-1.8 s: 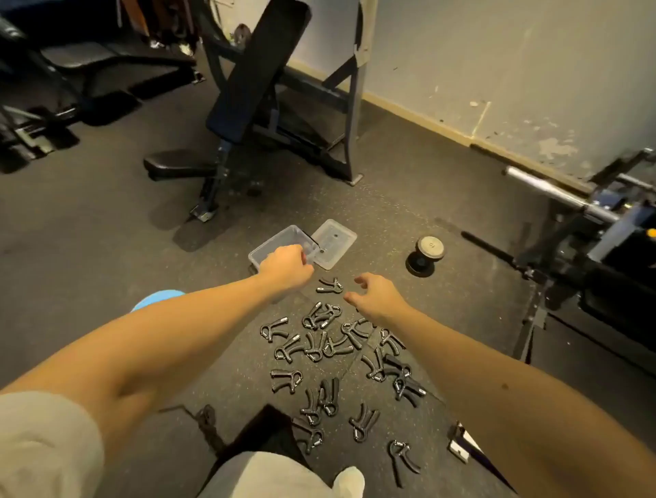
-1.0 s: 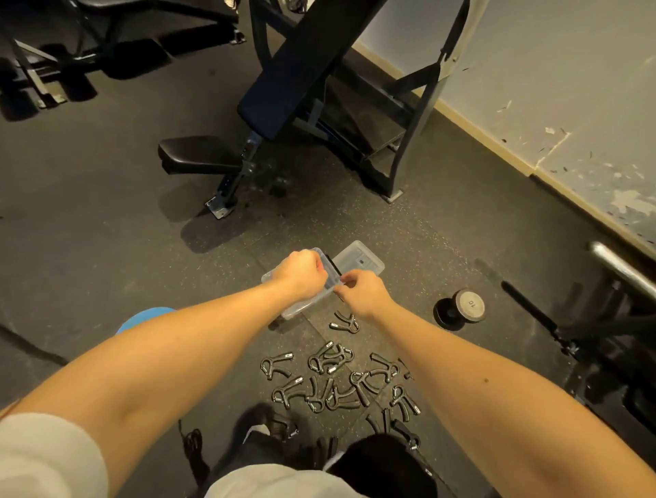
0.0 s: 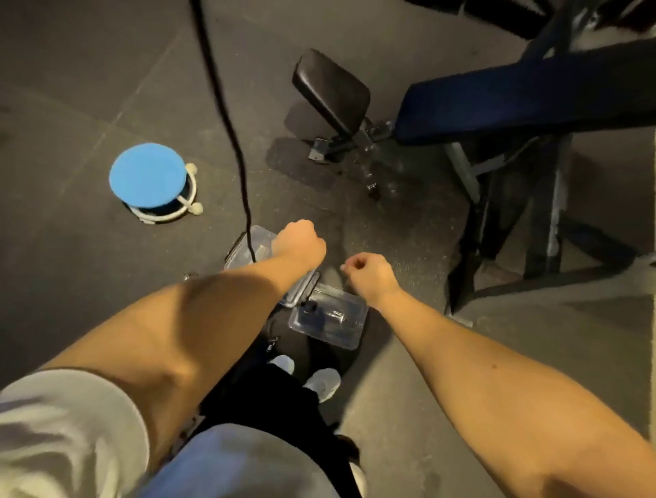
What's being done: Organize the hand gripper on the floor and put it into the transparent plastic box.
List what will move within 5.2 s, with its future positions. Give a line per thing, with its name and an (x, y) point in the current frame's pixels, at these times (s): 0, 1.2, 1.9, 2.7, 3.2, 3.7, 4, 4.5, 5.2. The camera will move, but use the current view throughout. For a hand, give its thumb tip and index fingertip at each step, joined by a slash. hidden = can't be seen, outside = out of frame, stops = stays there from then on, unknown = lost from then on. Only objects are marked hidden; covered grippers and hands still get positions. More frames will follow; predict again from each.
transparent plastic box: (261, 262) (261, 262) (261, 262) (261, 262) (261, 262) (261, 262) (261, 262) (261, 262) (271, 273)
black hand gripper: (170, 456) (170, 456) (170, 456) (176, 457) (177, 454) (177, 442) (184, 405) (224, 350) (238, 326)
left hand: (314, 241)/(310, 244) (86, 424)/(90, 425) (97, 489)/(99, 489) (173, 475)/(166, 472) (186, 475)/(168, 464) (175, 455)/(172, 451) (172, 417)/(171, 415) (214, 353)/(216, 353) (229, 324)/(232, 327)
right hand: (343, 268)/(343, 274) (165, 398)/(161, 408) (165, 434)/(164, 435) (193, 440)/(181, 437) (189, 448)/(181, 445) (173, 428)/(181, 430) (185, 387)/(194, 390) (236, 336)/(240, 343) (275, 301)/(273, 297)

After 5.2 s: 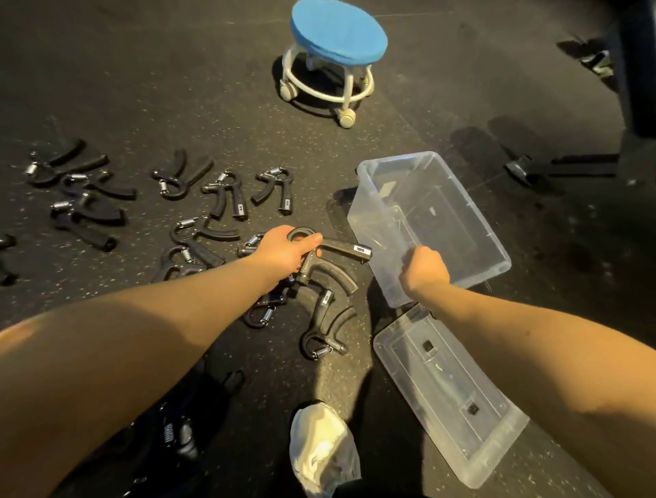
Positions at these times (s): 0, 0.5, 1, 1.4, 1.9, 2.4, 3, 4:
transparent plastic box: (426, 224) (350, 223) (319, 243) (343, 260) (384, 232) (404, 235) (404, 235) (422, 298)
transparent plastic lid: (449, 390) (449, 390) (449, 390) (449, 390) (449, 390) (458, 383) (511, 409) (512, 399)
black hand gripper: (323, 259) (270, 275) (209, 337) (226, 378) (324, 301) (343, 276) (378, 296) (415, 352)
left hand: (321, 233)/(315, 249) (264, 248)/(259, 254) (193, 258)/(189, 299) (245, 312)/(216, 324) (322, 250)/(293, 257) (345, 239)/(312, 237) (386, 259)/(357, 254) (398, 299)/(390, 312)
right hand: (406, 272)/(404, 262) (384, 285)/(377, 278) (390, 315)/(378, 311) (421, 329)/(413, 327) (437, 303)/(432, 269) (397, 350)/(409, 351) (448, 372)/(444, 372) (465, 342)/(469, 339)

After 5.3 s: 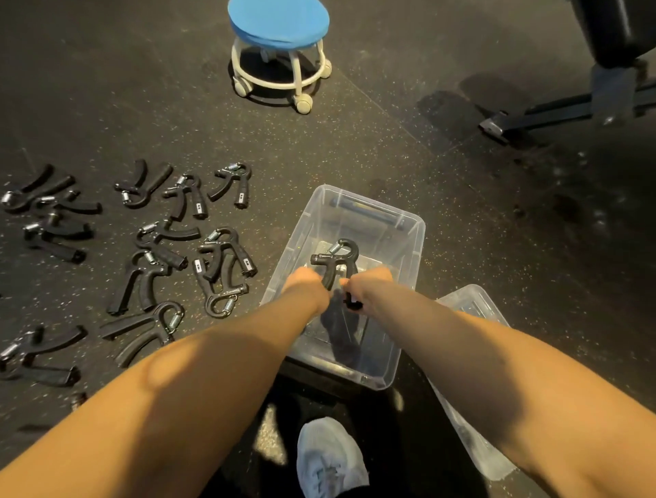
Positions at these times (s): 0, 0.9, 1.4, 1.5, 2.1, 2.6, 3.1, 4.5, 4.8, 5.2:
black hand gripper: (336, 263) (350, 267) (355, 270) (354, 271) (352, 272) (346, 270) (347, 269) (346, 268) (333, 273) (333, 273)
left hand: (333, 297)/(324, 293) (327, 275)/(328, 280) (327, 281)/(327, 278) (326, 280)/(323, 278) (320, 288)/(316, 279) (322, 293)/(315, 272) (323, 297)/(315, 271) (329, 282)/(327, 269) (333, 270)/(337, 274) (251, 243)/(259, 246)
right hand: (338, 287)/(346, 289) (332, 276)/(328, 280) (354, 280)/(351, 283) (354, 281)/(355, 283) (349, 283)/(349, 287) (345, 295)/(363, 282) (345, 297)/(361, 283) (353, 288)/(355, 275) (342, 270)/(343, 254) (270, 253)/(259, 244)

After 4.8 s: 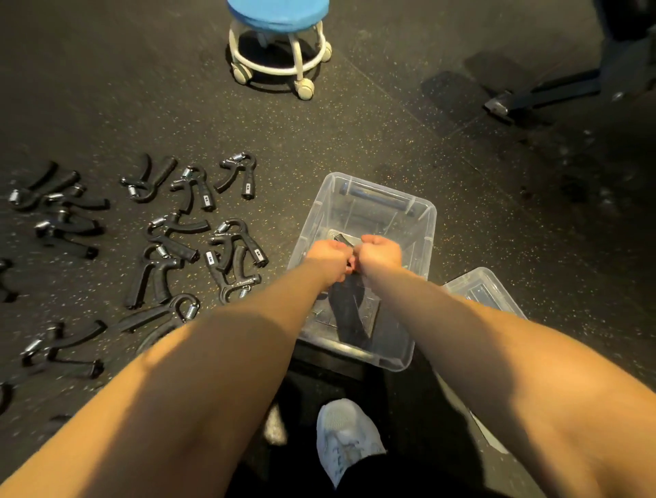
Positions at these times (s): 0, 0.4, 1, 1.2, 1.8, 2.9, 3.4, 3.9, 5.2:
black hand gripper: (180, 379) (180, 379) (180, 379) (186, 384) (165, 365) (254, 210) (266, 212) (309, 216) (360, 254)
left hand: (347, 258)/(352, 261) (271, 234)/(278, 237) (183, 361)/(180, 360) (180, 372)/(172, 363) (170, 363)/(166, 348) (264, 223)/(269, 234) (273, 230)/(272, 222) (287, 228)/(267, 203) (339, 268)/(332, 260)
right hand: (356, 257)/(356, 242) (291, 243)/(280, 234) (202, 350)/(208, 346) (206, 357)/(228, 358) (159, 340)/(186, 344) (279, 235)/(273, 231) (289, 213)/(289, 224) (338, 226)/(336, 231) unknown

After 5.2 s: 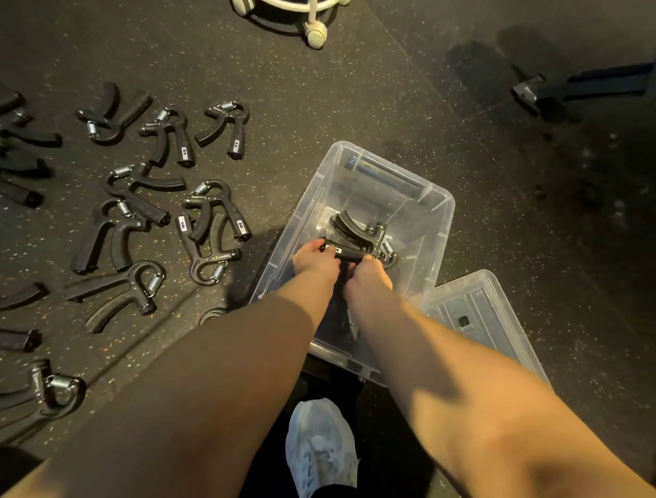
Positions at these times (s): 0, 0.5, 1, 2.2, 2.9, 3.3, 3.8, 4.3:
black hand gripper: (359, 240) (356, 241) (353, 241) (351, 236) (345, 245) stops
black hand gripper: (123, 291) (123, 291) (123, 291) (123, 291) (123, 291) (123, 291) (123, 291) (101, 293)

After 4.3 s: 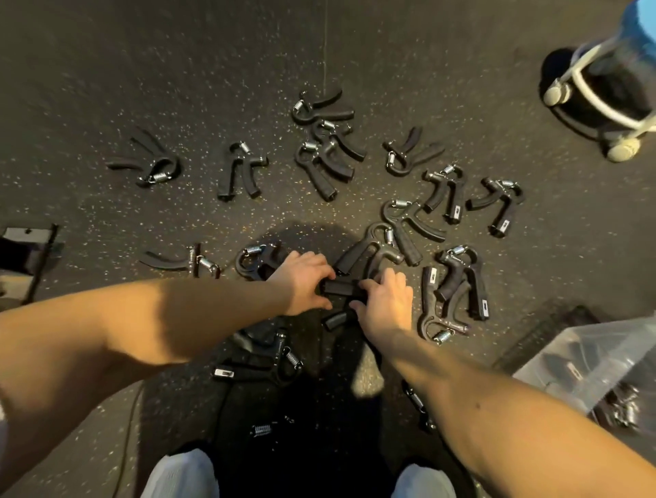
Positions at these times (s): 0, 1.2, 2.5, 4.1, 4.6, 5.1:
black hand gripper: (348, 300) outside (647, 413) (597, 381) (592, 374) (592, 374)
left hand: (334, 302)/(335, 273) outside (637, 414)/(614, 373) (574, 371)/(570, 373) outside (641, 303)/(587, 282)
right hand: (354, 300)/(362, 285) outside outside (589, 418)/(645, 436) (655, 434)/outside outside/(652, 294)

